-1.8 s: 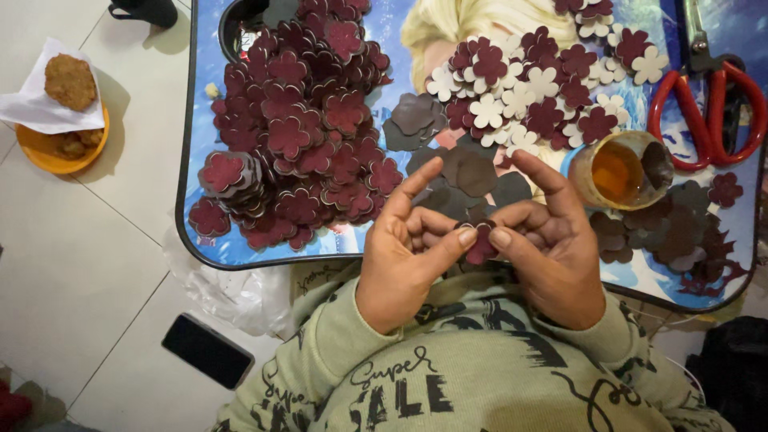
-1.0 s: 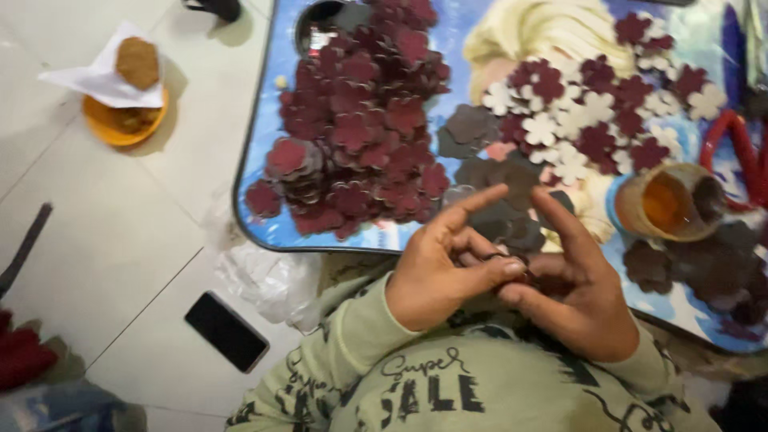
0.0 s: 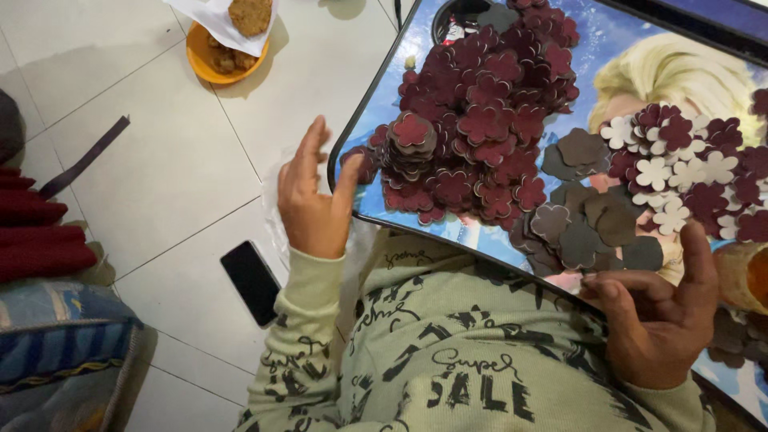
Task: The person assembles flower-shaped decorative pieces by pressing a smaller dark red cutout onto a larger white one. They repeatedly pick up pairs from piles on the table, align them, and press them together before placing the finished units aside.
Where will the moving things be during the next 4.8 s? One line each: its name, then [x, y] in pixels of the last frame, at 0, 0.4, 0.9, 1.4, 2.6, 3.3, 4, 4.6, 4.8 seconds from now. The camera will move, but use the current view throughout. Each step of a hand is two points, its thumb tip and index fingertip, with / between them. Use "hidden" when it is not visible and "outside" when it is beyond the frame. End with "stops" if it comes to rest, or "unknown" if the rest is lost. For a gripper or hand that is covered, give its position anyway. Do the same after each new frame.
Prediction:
small maroon flower cutout with white back: hidden hidden hidden hidden hidden [668, 266] [649, 288] [639, 287] [628, 291]
left hand: [353, 160]/[319, 122] [388, 197]/[366, 156] [373, 204]/[360, 165] [514, 208]/[521, 195] [655, 204]/[674, 175] [643, 266]/[659, 250] [628, 286]/[641, 222] [616, 282]/[619, 210] [612, 284]/[609, 212]
right hand: [610, 281]/[692, 236] [605, 283]/[685, 234] [637, 323]/[712, 281] [707, 309]/[767, 293] [719, 330]/outside outside/[748, 369] [670, 321]/[668, 292] [656, 322]/[650, 293] [699, 325]/[709, 303]

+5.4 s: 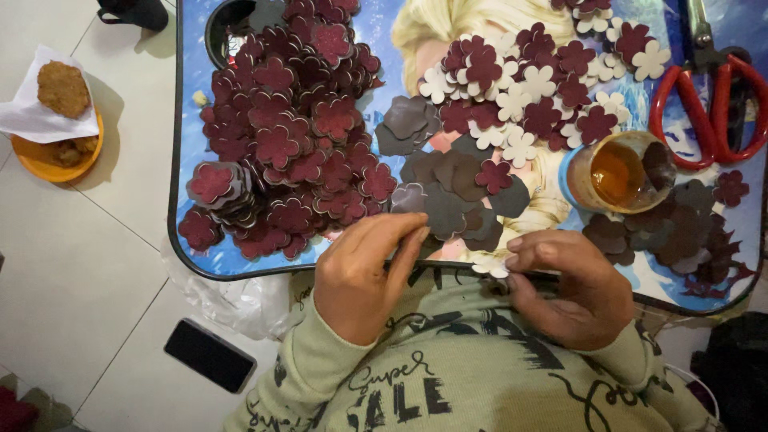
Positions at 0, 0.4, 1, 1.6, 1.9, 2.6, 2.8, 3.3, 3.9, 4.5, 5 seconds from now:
small maroon flower cutout with white back: [492, 265] [483, 260] [482, 258] [492, 272] [483, 264] [466, 270] [466, 269] [461, 267] [458, 259] [460, 258] [468, 266]
dark brown flower backing: hidden hidden hidden [436, 223] [460, 241] [454, 257] [453, 256] [449, 256] [456, 247] [455, 245] [460, 254]
left hand: [425, 236]/[422, 217] [443, 220]/[442, 182] [453, 248]/[450, 202] [397, 209]/[441, 206] [435, 241]/[460, 229] [438, 247]/[468, 262] [434, 243]/[466, 259] [431, 242]/[463, 267] [459, 278]/[472, 256] [452, 267]/[465, 239] [454, 267]/[452, 230]
right hand: [512, 277]/[535, 244] [503, 272]/[523, 229] [500, 271]/[522, 228] [517, 279]/[543, 215] [513, 264]/[532, 190] [485, 265]/[487, 182] [484, 265]/[488, 180] [480, 261]/[490, 178] [478, 256]/[494, 175] [489, 260]/[506, 175] [506, 252]/[513, 176]

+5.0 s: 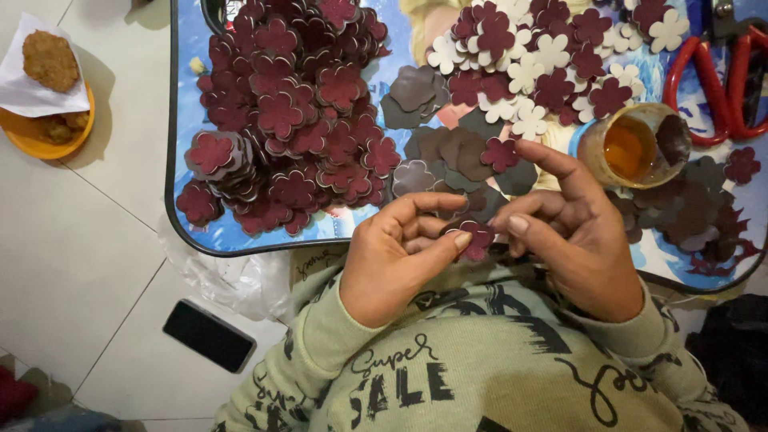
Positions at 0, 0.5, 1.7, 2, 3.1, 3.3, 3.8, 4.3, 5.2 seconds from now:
small maroon flower cutout with white back: [474, 239] [473, 243] [477, 231] [476, 231] [458, 238] [378, 226] [174, 198] [184, 200] [202, 202]
left hand: [460, 239]/[459, 202] [460, 239]/[463, 203] [463, 239]/[441, 169] [459, 236]/[442, 170] [429, 260]/[406, 172] [256, 221]/[206, 177] [163, 205]/[126, 185] [229, 219]/[203, 184] [514, 189]/[538, 144]
right hand: [513, 224]/[522, 147] [492, 245]/[506, 156] [493, 227]/[512, 150] [490, 227]/[508, 150] [488, 232]/[507, 143] [492, 215]/[508, 128] [487, 205]/[500, 131] [510, 214]/[544, 148] [570, 188]/[623, 147]

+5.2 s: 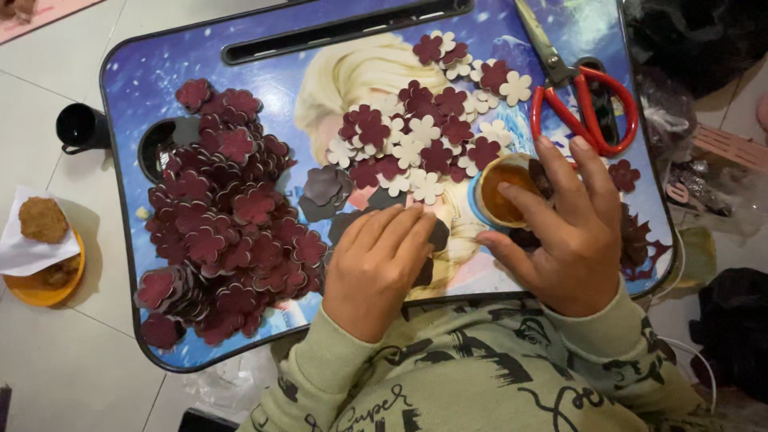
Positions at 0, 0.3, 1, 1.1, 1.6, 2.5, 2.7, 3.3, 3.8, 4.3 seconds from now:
small maroon flower cutout with white back: [414, 213] [417, 211] [436, 260] [439, 264] [439, 266] [430, 317] [431, 312] [440, 295] [429, 285] [397, 282]
left hand: [427, 249]/[429, 209] [418, 245]/[422, 214] [420, 263]/[401, 201] [423, 269]/[405, 203] [421, 270]/[399, 202] [409, 314]/[391, 244] [394, 310]/[382, 255] [396, 240]/[394, 218] [380, 234]/[375, 230] [380, 233]/[374, 227]
right hand: [478, 235]/[509, 189] [480, 238]/[515, 192] [489, 290]/[485, 262] [485, 278]/[464, 265] [474, 278]/[447, 266] [446, 310]/[453, 270] [451, 311]/[457, 268] [461, 297]/[463, 251] [449, 289]/[442, 238] [414, 282]/[390, 232]

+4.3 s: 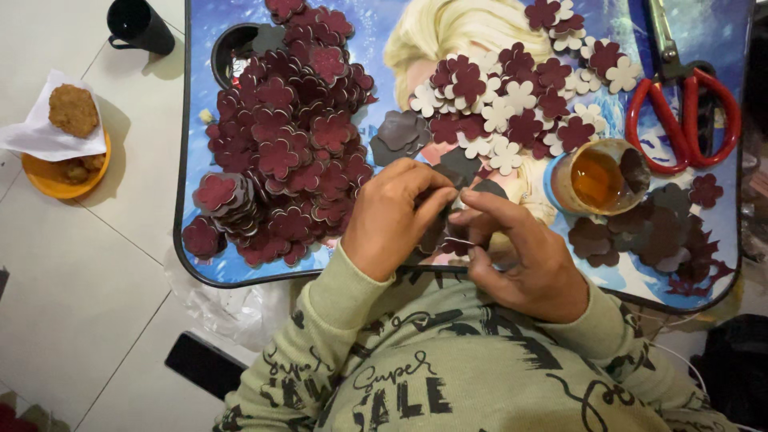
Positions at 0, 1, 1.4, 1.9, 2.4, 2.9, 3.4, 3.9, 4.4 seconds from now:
small maroon flower cutout with white back: [457, 245] [476, 239] [491, 256] [465, 283] [464, 271] [465, 267] [459, 263] [462, 267] [460, 269]
dark brown flower backing: hidden [424, 180] [435, 239] [463, 263] [461, 255] stops
left hand: [450, 193]/[445, 186] [395, 181]/[402, 181] [428, 248]/[419, 202] [442, 266]/[443, 213] [437, 261]/[440, 212] [449, 271]/[440, 210] [451, 272]/[436, 207] [450, 277]/[440, 212] [450, 276]/[445, 213]
right hand: [473, 249]/[472, 191] [492, 239]/[507, 167] [512, 262]/[533, 184] [488, 287]/[501, 205] [487, 277]/[503, 200] [483, 273]/[502, 198] [483, 271]/[498, 196] [483, 270]/[494, 195] [484, 266]/[491, 197]

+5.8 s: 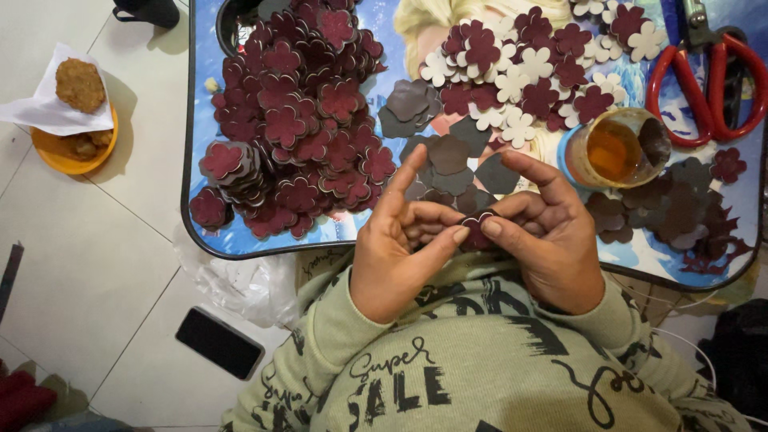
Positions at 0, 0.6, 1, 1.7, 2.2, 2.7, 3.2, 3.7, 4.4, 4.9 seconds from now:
small maroon flower cutout with white back: [476, 229] [480, 223] [474, 225] [472, 222] [471, 227] [469, 229] [455, 219] [450, 220] [452, 217] [458, 220]
left hand: [460, 237]/[416, 150] [461, 237]/[421, 154] [459, 228]/[422, 149] [455, 225]/[419, 150] [456, 228]/[417, 151] [452, 236]/[419, 154] [437, 221]/[405, 155] [448, 228]/[421, 162] [452, 228]/[421, 159] [441, 220]/[417, 155]
right hand: [495, 224]/[509, 160] [496, 219]/[518, 152] [490, 221]/[518, 151] [488, 215]/[515, 148] [488, 222]/[509, 149] [486, 216]/[505, 139] [481, 226]/[505, 139] [477, 228]/[502, 141] [479, 224]/[502, 141] [482, 217]/[504, 140]

